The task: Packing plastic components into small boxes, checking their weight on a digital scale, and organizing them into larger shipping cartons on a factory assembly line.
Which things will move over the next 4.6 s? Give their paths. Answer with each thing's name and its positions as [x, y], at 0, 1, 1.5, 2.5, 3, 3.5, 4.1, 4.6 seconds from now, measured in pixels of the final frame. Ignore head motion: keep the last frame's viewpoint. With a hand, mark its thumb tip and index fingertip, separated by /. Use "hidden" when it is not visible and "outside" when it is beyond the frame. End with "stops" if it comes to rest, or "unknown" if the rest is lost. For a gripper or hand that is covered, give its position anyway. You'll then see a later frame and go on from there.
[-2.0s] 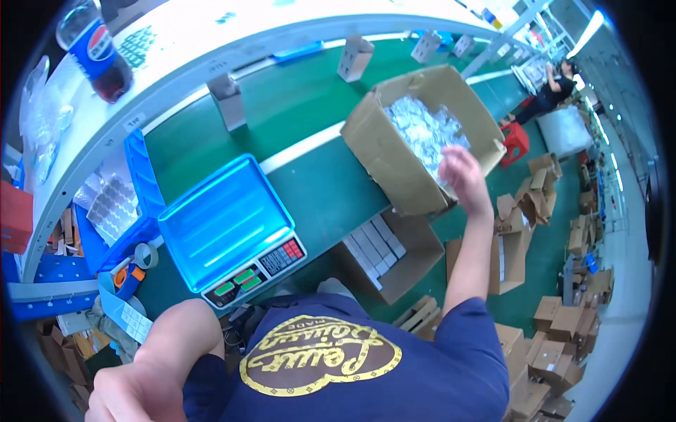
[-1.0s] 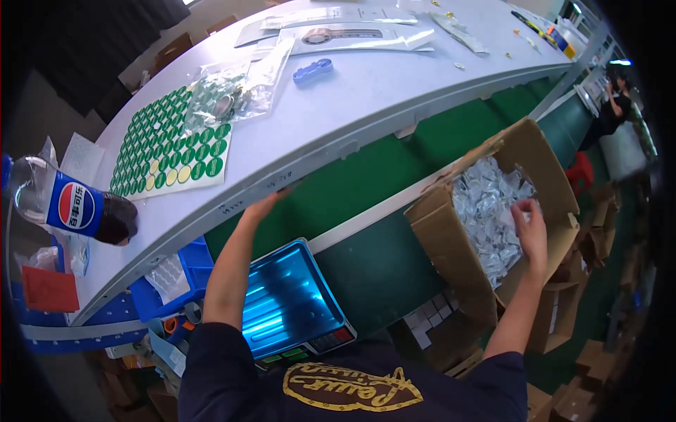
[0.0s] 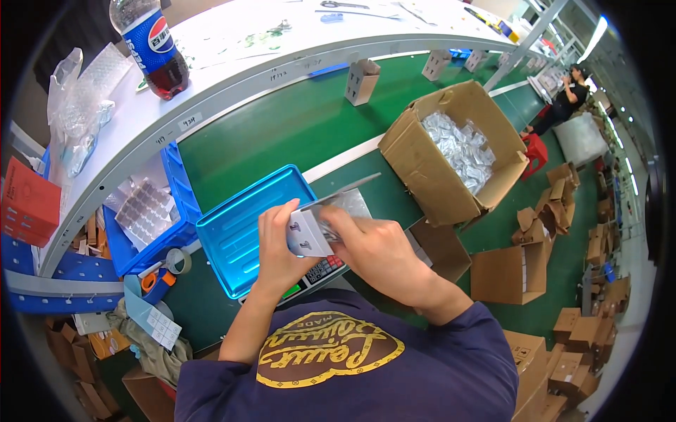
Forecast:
small white product box: [325, 222] [299, 262] [310, 287] [317, 292] [222, 253] stops
small white product box: [362, 81] [362, 81] [362, 81] [362, 81] [362, 81] [362, 81] [319, 106] [300, 153]
left hand: [322, 248]/[298, 203] [317, 301]/[268, 255] [317, 288]/[302, 254] [320, 286]/[307, 252] [200, 234]/[197, 227] [234, 166]/[227, 153] [308, 140]/[298, 117] [307, 204]/[274, 164]
right hand: [338, 248]/[323, 228] [329, 286]/[337, 232] [316, 268]/[315, 250] [324, 278]/[310, 261] [335, 173]/[335, 158] [444, 191]/[445, 177] [436, 184]/[427, 168] [423, 138]/[447, 117]

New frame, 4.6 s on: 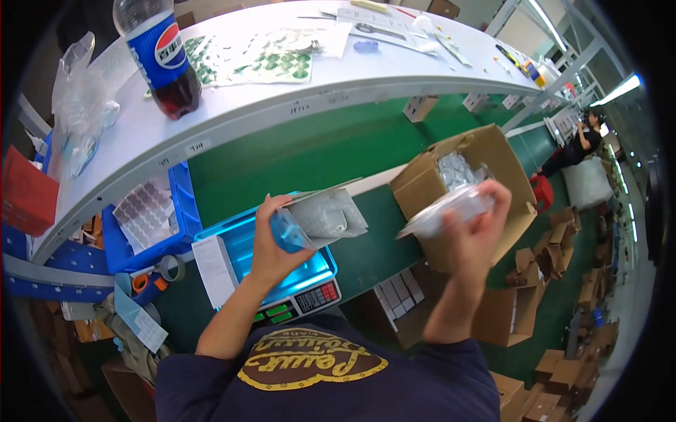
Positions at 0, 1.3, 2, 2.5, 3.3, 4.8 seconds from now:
small white product box: [319, 219] [314, 297] [312, 287] [315, 321] [311, 338] [251, 261]
small clear plastic parts packet: [449, 211] [359, 305] [294, 310] hidden hidden hidden
left hand: [314, 245]/[285, 201] [314, 312]/[274, 278] [318, 306]/[273, 275] [310, 347]/[290, 289] [319, 329]/[302, 285] [238, 200]/[238, 184]
right hand: [449, 208]/[478, 187] [348, 313]/[360, 304] [305, 324]/[310, 309] [326, 351]/[334, 296] [320, 310]/[307, 295] [468, 217]/[473, 200]

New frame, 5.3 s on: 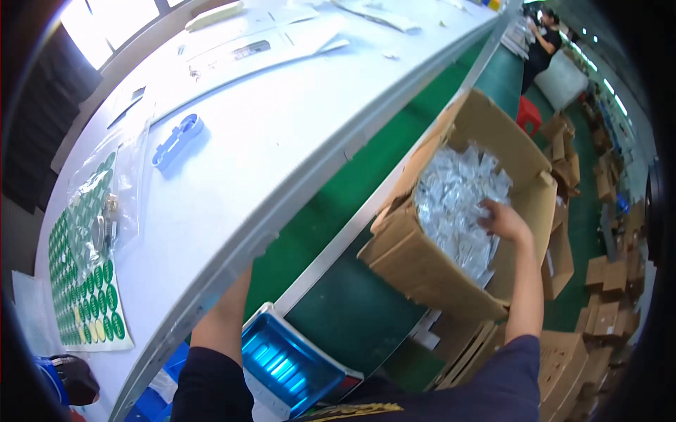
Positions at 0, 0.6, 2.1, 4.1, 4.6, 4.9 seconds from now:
small white product box: outside outside outside [274, 387] stops
small clear plastic parts packet: [481, 215] [468, 287] hidden hidden hidden hidden
left hand: [275, 158]/[294, 159] [335, 376]/[299, 327] outside/[334, 417] [245, 383]/[210, 374] [234, 391]/[216, 383] [221, 388]/[208, 382]
right hand: [482, 224]/[480, 202] [483, 296]/[500, 248] outside [427, 313]/[426, 281] [463, 249]/[467, 219] [467, 204]/[470, 195]

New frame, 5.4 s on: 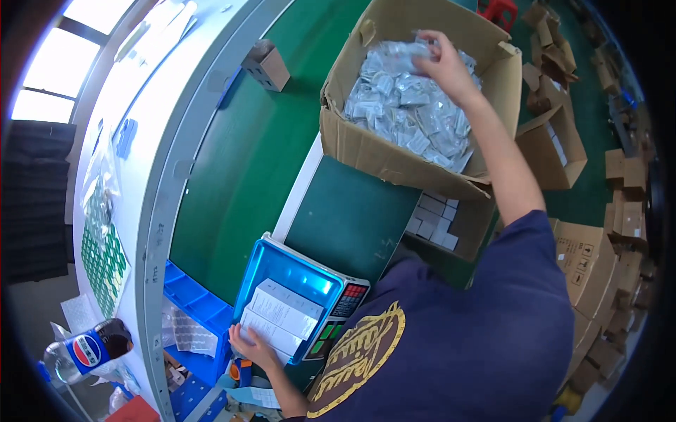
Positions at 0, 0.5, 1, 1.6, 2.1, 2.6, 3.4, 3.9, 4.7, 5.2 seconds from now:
small white product box: [267, 65] [267, 65] [272, 134] [288, 243] [317, 363] [330, 372] [325, 390] [318, 404] [310, 380] [295, 289]
small clear plastic parts packet: [402, 55] hidden hidden hidden [300, 388] hidden hidden hidden hidden hidden
left hand: [248, 329]/[239, 326] [254, 335]/[243, 333] [257, 334]/[245, 333] [318, 252]/[273, 251] [349, 381]/[281, 383] [332, 369]/[301, 351] [345, 373]/[286, 364] [347, 377]/[274, 366] [311, 354]/[279, 337] [296, 327]/[264, 320]
right hand: [413, 54]/[414, 36] [228, 63]/[220, 55] [227, 102]/[217, 100] [295, 276]/[289, 268] [353, 400]/[331, 392] [304, 370]/[302, 361] [306, 369]/[297, 360] [308, 374]/[292, 365] [326, 354]/[294, 315] [294, 258]/[290, 241]

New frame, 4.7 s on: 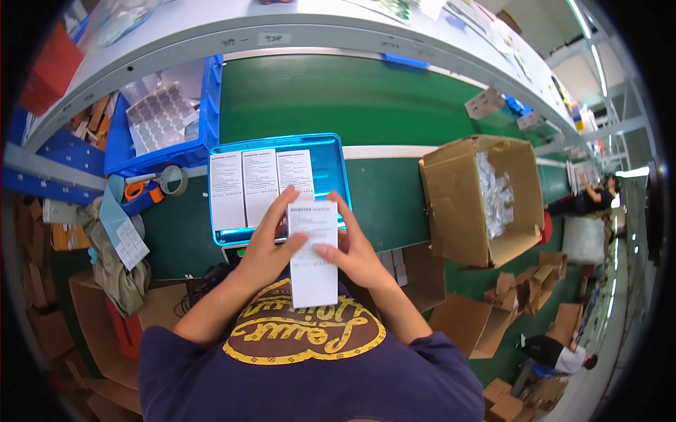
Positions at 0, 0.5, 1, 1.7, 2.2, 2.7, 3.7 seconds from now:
small white product box: [314, 251] [326, 186] stops
left hand: [306, 237]/[296, 194] [273, 214]/[265, 176] [275, 255]/[285, 217] unknown
right hand: [316, 251]/[330, 195] [333, 174]/[341, 164] [376, 202]/[378, 199] [368, 178]/[371, 170] [303, 157]/[305, 147] [379, 163]/[383, 157] [364, 213]/[372, 202]

